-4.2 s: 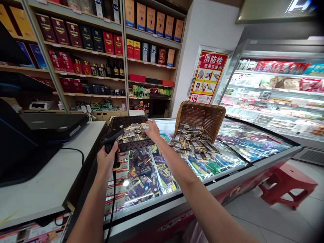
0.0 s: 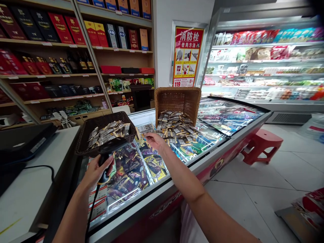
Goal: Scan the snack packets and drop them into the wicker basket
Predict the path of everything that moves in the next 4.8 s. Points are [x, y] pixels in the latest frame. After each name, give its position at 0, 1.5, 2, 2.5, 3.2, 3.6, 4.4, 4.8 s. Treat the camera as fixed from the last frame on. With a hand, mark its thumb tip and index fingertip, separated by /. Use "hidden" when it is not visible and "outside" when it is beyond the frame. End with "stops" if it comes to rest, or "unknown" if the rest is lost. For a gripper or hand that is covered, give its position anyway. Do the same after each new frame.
black barcode scanner: [107, 153] [100, 155] [61, 152] [73, 153] [103, 150] [110, 152] [108, 154] [100, 153]
brown and gold snack packet: [145, 129] [152, 123] hidden hidden hidden hidden hidden hidden
brown and gold snack packet: hidden hidden hidden [111, 135] [145, 131] [144, 133] [145, 133] [159, 121]
left hand: [114, 156]/[112, 163] [110, 156]/[107, 162] [74, 151]/[72, 158] [82, 152]/[82, 158] [112, 154]/[108, 159] [119, 159]/[114, 163] [119, 160]/[113, 166] [111, 157]/[107, 161]
right hand: [144, 133]/[148, 131] [156, 120]/[159, 120] [149, 116]/[148, 114] [102, 136]/[110, 134] [147, 126]/[148, 128] [146, 127]/[148, 131] [147, 127]/[149, 131] [162, 119]/[162, 120]

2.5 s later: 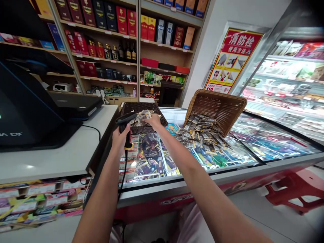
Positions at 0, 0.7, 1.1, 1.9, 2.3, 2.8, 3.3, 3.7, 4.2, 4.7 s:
black barcode scanner: [125, 122] [145, 127] [148, 131] [147, 132] [142, 129] [117, 119] [118, 120] [131, 122] [157, 133] [153, 131]
brown and gold snack packet: [147, 118] [177, 124] [176, 125] [177, 126] [191, 118] hidden hidden hidden hidden hidden
brown and gold snack packet: hidden hidden hidden hidden hidden hidden hidden [168, 124] [180, 130] [178, 126]
left hand: [133, 124]/[128, 128] [152, 133]/[145, 136] [154, 139]/[147, 141] [155, 140]/[147, 143] [150, 135]/[143, 138] [127, 121]/[122, 126] [126, 121]/[123, 127] [139, 125]/[134, 129] [163, 143]/[153, 146] [159, 139]/[151, 142]
right hand: [140, 116]/[146, 117] [181, 120]/[179, 122] [181, 120]/[179, 124] [180, 121]/[181, 125] [195, 117]/[195, 118] [167, 116]/[167, 116] unknown

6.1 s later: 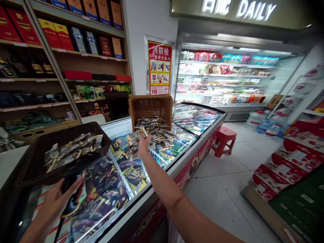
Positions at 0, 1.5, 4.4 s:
black barcode scanner: [72, 178] [16, 182] [86, 173]
left hand: [88, 177]/[82, 187] [36, 180]/[38, 188] [96, 183]/[87, 191]
right hand: [143, 134]/[145, 132] [65, 150]/[77, 145] [126, 142]/[131, 141]

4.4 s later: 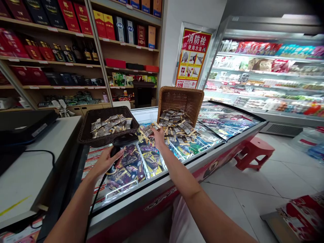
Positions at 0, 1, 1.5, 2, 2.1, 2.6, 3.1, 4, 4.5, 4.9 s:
black barcode scanner: [120, 143] [108, 143] [69, 139] [76, 138] [76, 139] [94, 135] [113, 143] [122, 144] [114, 143] [108, 142]
brown and gold snack packet: [150, 130] [180, 112] hidden hidden hidden hidden hidden hidden hidden hidden
brown and gold snack packet: hidden hidden hidden [111, 118] [110, 119] [126, 126] [147, 131] [144, 134] hidden hidden
left hand: [128, 153]/[119, 157] [118, 144]/[115, 150] [82, 138]/[80, 147] [86, 140]/[86, 148] [87, 139]/[86, 148] [104, 140]/[100, 145] [122, 148]/[116, 153] [128, 153]/[119, 158] unknown
right hand: [150, 127]/[154, 127] [183, 110]/[183, 108] [121, 120]/[122, 120] [114, 121]/[116, 115] [114, 119]/[115, 115] [130, 117]/[133, 117] [152, 120]/[152, 125] [152, 121]/[151, 126] unknown

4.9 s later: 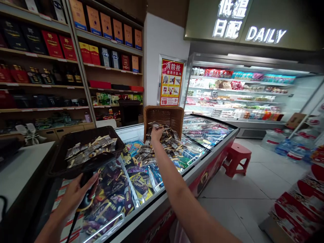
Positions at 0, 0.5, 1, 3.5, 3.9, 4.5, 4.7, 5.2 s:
black barcode scanner: [90, 171] [50, 171] hidden [29, 178] [41, 175] [93, 169] [105, 171] [104, 169]
brown and gold snack packet: hidden hidden hidden hidden [87, 152] [144, 147] stops
left hand: [102, 174]/[96, 183] [64, 170]/[63, 177] unknown

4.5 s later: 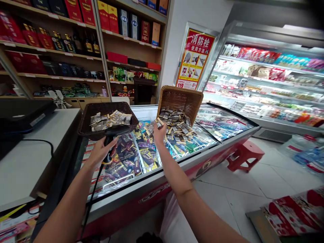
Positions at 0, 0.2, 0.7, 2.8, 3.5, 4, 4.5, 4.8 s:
black barcode scanner: [111, 135] [121, 138] [121, 137] [87, 130] [125, 139] [126, 138] [114, 135] [76, 129]
brown and gold snack packet: hidden hidden hidden [136, 124] [152, 129] [164, 135] [174, 141] hidden
left hand: [121, 141]/[115, 144] [128, 145]/[121, 150] [127, 145]/[119, 150] [98, 132]/[95, 137] [132, 146]/[124, 152] [131, 147]/[124, 151] [124, 141]/[118, 143] [89, 128]/[87, 136]
right hand: [155, 122]/[159, 121] [156, 123]/[161, 121] [154, 123]/[159, 120] [137, 129]/[144, 125] [154, 123]/[156, 125] unknown

